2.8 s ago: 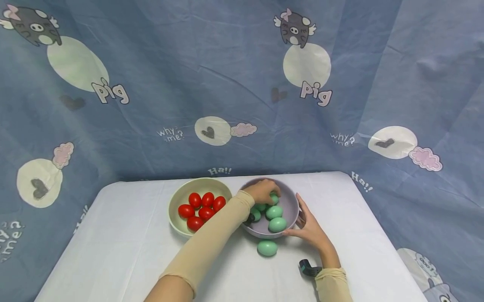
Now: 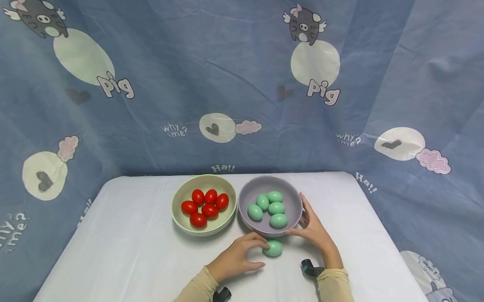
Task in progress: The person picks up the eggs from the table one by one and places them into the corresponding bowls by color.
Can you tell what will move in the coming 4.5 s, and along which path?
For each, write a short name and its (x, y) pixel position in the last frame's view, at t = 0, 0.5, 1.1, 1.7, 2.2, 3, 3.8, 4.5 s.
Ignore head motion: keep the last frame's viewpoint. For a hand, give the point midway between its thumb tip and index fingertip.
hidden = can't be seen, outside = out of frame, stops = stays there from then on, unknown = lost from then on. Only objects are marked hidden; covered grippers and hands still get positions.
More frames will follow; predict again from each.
mint green egg: (273, 247) (283, 258) (283, 266) (278, 262) (273, 243) (264, 194) (269, 186) (271, 197)
left hand: (260, 255) (280, 261) (280, 267) (275, 264) (269, 248) (263, 196) (267, 187) (267, 197)

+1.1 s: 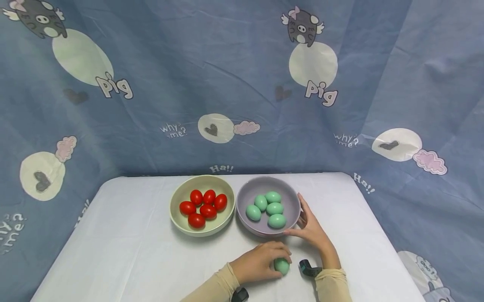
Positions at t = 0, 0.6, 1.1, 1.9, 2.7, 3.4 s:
mint green egg: (281, 266) (276, 263) (271, 244) (263, 194) (267, 187) (270, 198)
left hand: (278, 268) (273, 265) (267, 248) (261, 196) (265, 188) (265, 197)

